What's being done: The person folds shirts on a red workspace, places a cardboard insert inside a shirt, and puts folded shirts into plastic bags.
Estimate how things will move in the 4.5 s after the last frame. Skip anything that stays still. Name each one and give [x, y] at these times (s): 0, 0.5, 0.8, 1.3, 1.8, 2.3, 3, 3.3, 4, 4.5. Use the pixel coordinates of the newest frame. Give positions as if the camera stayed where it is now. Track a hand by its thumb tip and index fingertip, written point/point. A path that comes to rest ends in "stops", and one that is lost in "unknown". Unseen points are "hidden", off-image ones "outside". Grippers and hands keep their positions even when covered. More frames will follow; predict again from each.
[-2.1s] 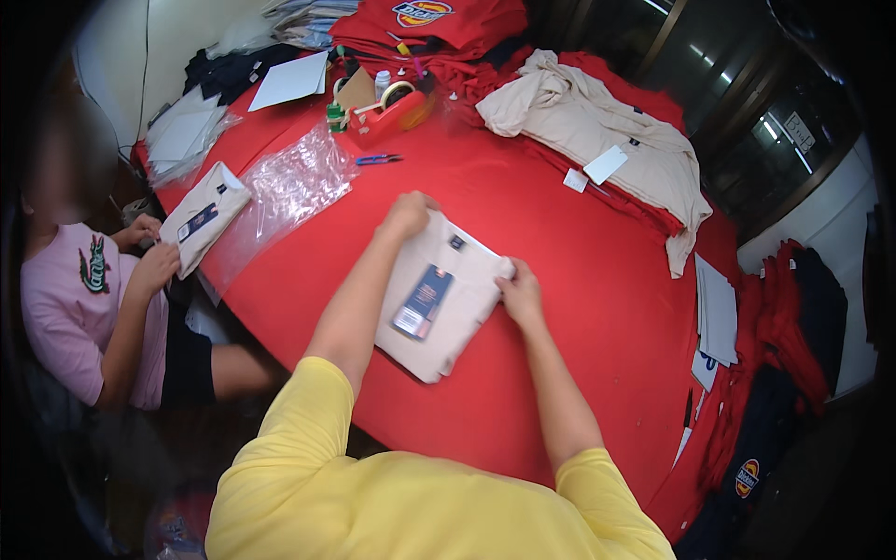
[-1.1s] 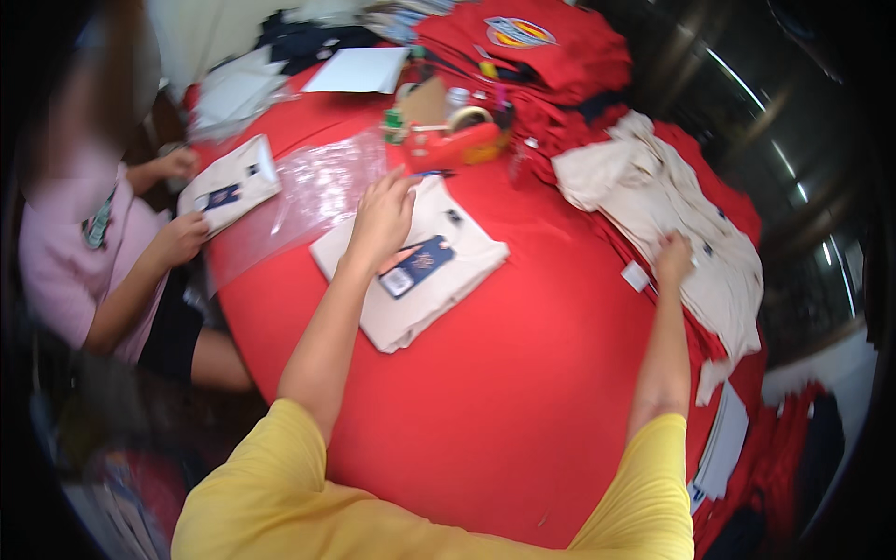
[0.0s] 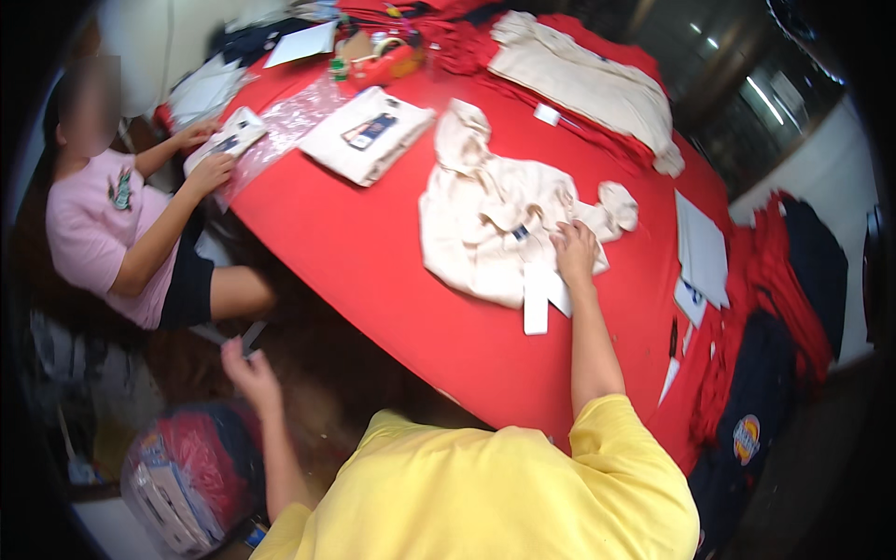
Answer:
cream long-sleeve shirt: [507, 224] [493, 319] [471, 325] [501, 368] [545, 212] [525, 228] [499, 298] [501, 298] [497, 276] [497, 276]
left hand: [253, 359]/[238, 345] [489, 259]/[476, 244] [409, 255]/[405, 247] [216, 129]/[250, 106] [472, 170]/[467, 148] [358, 214]/[361, 192] [396, 278]/[395, 246] [420, 244]/[422, 222] [456, 170]/[450, 152] [395, 182]/[388, 174]
right hand: [561, 236]/[564, 229] [510, 373]/[499, 365] [522, 276]/[525, 267] [743, 435]/[738, 426] [599, 281]/[617, 266] [542, 371]/[548, 366] [588, 381]/[611, 372] [618, 345]/[638, 336] [684, 255]/[693, 256] [685, 262]/[690, 257]

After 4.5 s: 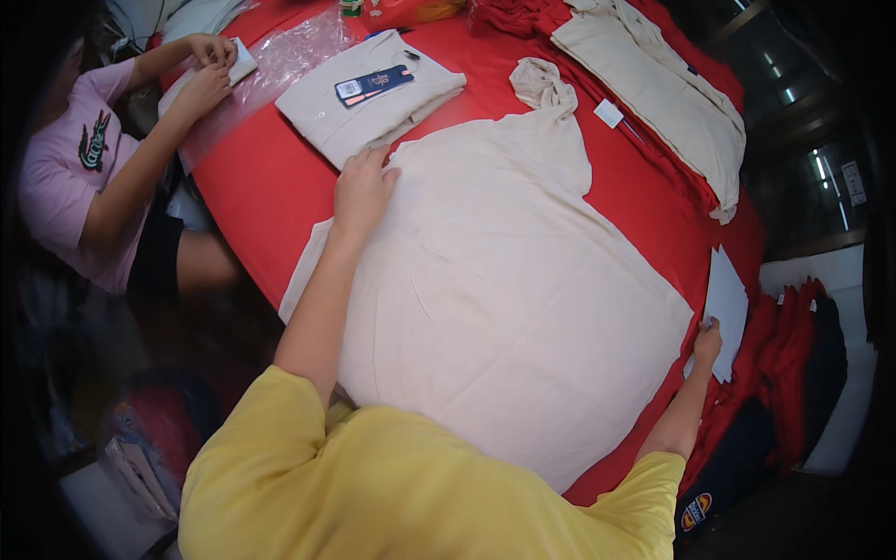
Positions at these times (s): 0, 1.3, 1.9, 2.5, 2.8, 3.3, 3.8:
cream long-sleeve shirt: [497, 301] [497, 301] [473, 296] [479, 302] [493, 348] stops
cardboard insert sheet: [725, 308] [465, 367] stops
black thread snips: hidden [661, 340] [452, 164] [427, 180] [589, 189] hidden hidden
left hand: [391, 167]/[385, 153] [385, 151]/[381, 153] [413, 146]/[410, 149] [410, 155]/[409, 158] [314, 185]/[320, 183] [119, 438]/[127, 425] [94, 443]/[104, 435]
right hand: [703, 322]/[710, 317] [671, 324]/[664, 316] [446, 166]/[451, 154] [424, 182]/[431, 181] [576, 191]/[583, 181] [714, 304]/[717, 307] [711, 279]/[714, 278]

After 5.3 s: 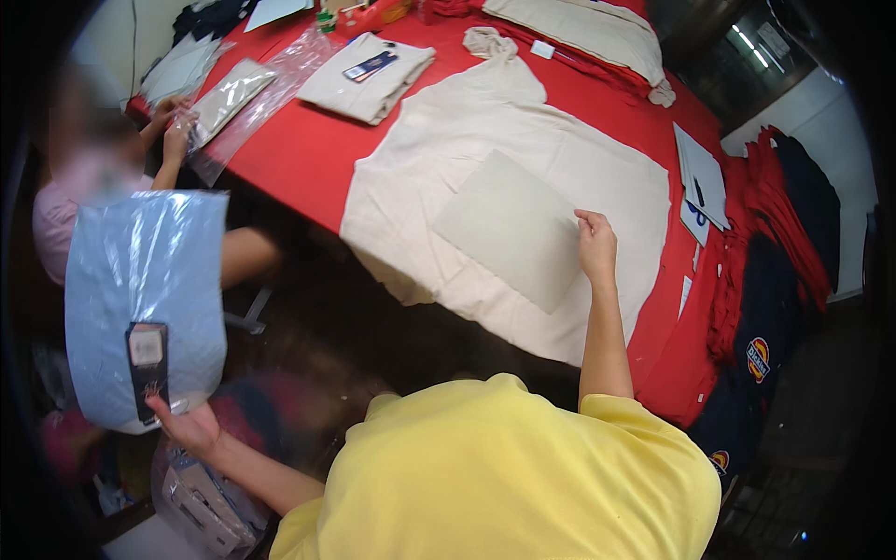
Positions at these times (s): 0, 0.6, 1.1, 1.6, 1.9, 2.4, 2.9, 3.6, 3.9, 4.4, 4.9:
cardboard insert sheet: [511, 231] [531, 256] stops
folded light blue shirt: [146, 308] [519, 158] [509, 169] [512, 170] [517, 167] [560, 122] [488, 195] [509, 184] [513, 184] [493, 183] [493, 183]
clear plastic bag: [146, 301] [510, 165] [504, 182] [508, 184] [513, 180] [547, 111] [492, 183] [510, 185] [510, 186] [506, 184] [513, 195]
left hand: [148, 401]/[146, 367] [484, 204]/[507, 180] [515, 165]/[529, 158] [522, 174]/[534, 167] [522, 170]/[534, 163] [511, 172]/[506, 183] [464, 192]/[446, 201] [472, 141]/[457, 138] [469, 139]/[457, 137] [309, 0]/outside [407, 127]/[390, 135]
right hand: [583, 217]/[577, 212] [598, 134]/[546, 134] [519, 202]/[516, 183] [522, 203]/[523, 200] [524, 241]/[523, 235] [614, 20]/[614, 19] [579, 112]/[579, 117] [597, 158]/[592, 160] [595, 169]/[582, 164] [604, 165]/[587, 163] [607, 213]/[598, 192]

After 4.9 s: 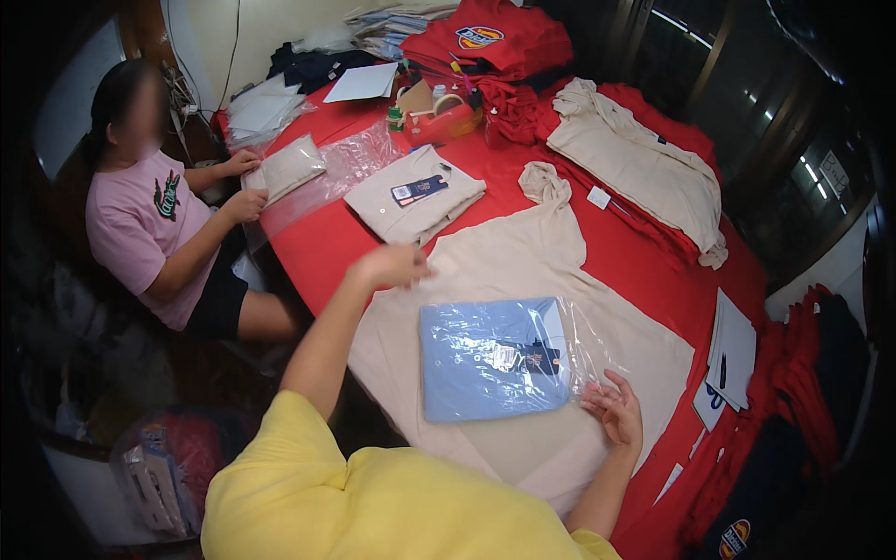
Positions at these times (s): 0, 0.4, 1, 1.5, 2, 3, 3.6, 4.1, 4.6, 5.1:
folded light blue shirt: [493, 358] [492, 367] [494, 357] [492, 356] [491, 357] [489, 356] [501, 342] [494, 332] [493, 334] [492, 325]
clear plastic bag: [521, 358] [518, 369] [511, 370] [511, 369] [510, 372] [507, 370] [508, 347] [494, 359] [493, 362] [492, 346]
left hand: [432, 271]/[416, 271] [433, 345]/[423, 329] [435, 304]/[431, 298] [436, 307]/[430, 298] [432, 305]/[429, 298] [433, 303]/[429, 297] [451, 295]/[456, 278] [437, 251]/[453, 243] [444, 263]/[455, 246] [457, 245]/[468, 245]
right hand: [608, 398]/[608, 371] [615, 417]/[625, 386] [614, 422]/[599, 411] [568, 419]/[560, 406] [564, 412]/[560, 397] [569, 397]/[565, 381] [572, 380]/[575, 370] [508, 426]/[502, 405] [517, 427]/[515, 408] [527, 386]/[525, 365]

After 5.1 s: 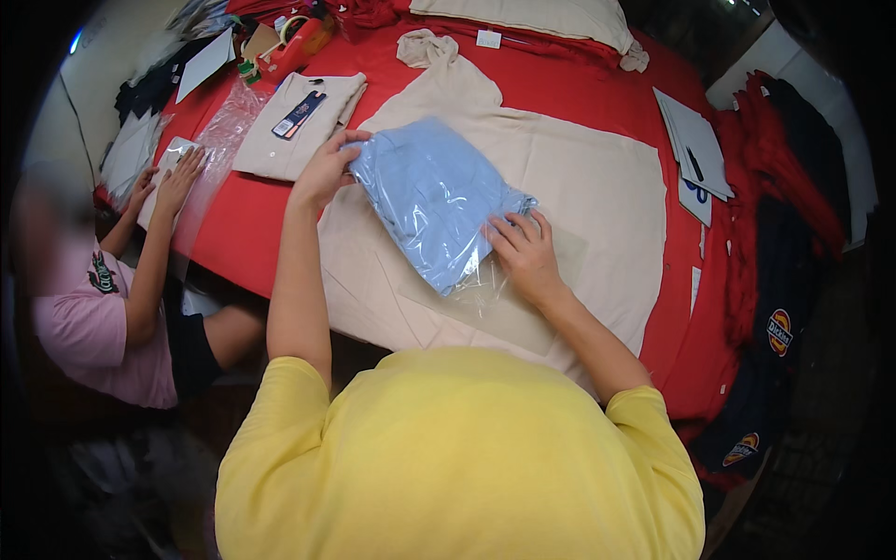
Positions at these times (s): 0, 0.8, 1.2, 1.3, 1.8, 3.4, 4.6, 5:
folded light blue shirt: [438, 202] [446, 239] [480, 241] [504, 249] [578, 279] [574, 275] [571, 277] [564, 273]
clear plastic bag: [448, 221] [451, 239] [441, 219] [440, 215] [432, 188] hidden hidden hidden
left hand: [361, 141]/[373, 136] [375, 193]/[368, 198] [361, 136]/[364, 142] [365, 117]/[367, 123] [340, 94]/[338, 98] [195, 116]/[156, 99] [553, 205]/[546, 192] [549, 211]/[542, 193]
right hand: [505, 245]/[492, 224] [518, 243]/[498, 239] [547, 256]/[530, 250] [572, 270]/[557, 259] [640, 306]/[629, 295] [795, 309]/[797, 309] [614, 343]/[627, 347] [613, 336]/[622, 338]

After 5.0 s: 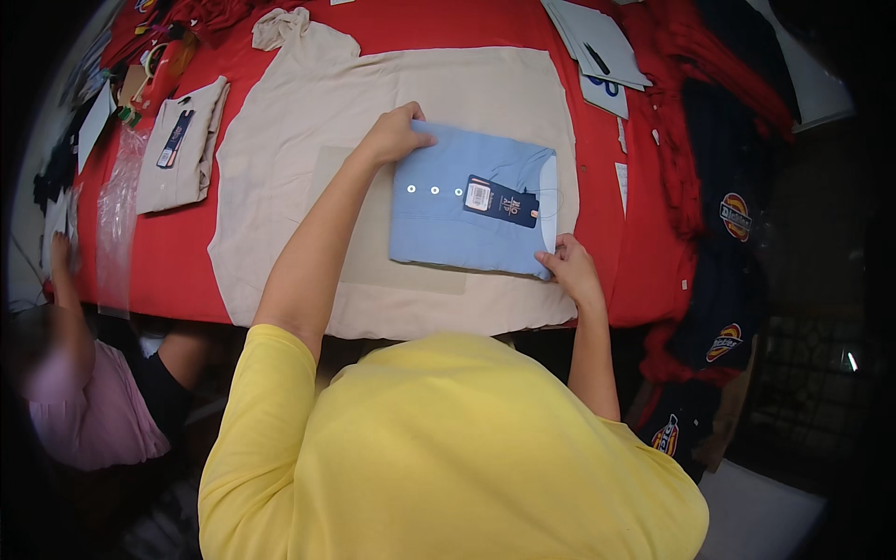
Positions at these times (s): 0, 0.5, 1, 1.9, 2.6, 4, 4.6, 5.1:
folded light blue shirt: [472, 200] [469, 199] [412, 221] [418, 238] [407, 238] stops
left hand: [431, 143]/[421, 126] [442, 140]/[437, 129] [351, 250]/[345, 236] [349, 164]/[341, 157] [444, 165]/[433, 145] [379, 229]/[373, 218] [381, 214]/[373, 200] [386, 202]/[380, 194]
right hand: [540, 252]/[554, 251] [536, 245]/[546, 238] [473, 161]/[462, 148] [358, 178]/[366, 155] [462, 154]/[460, 149] [417, 199]/[426, 171] [421, 182]/[422, 179] [410, 210]/[415, 212]

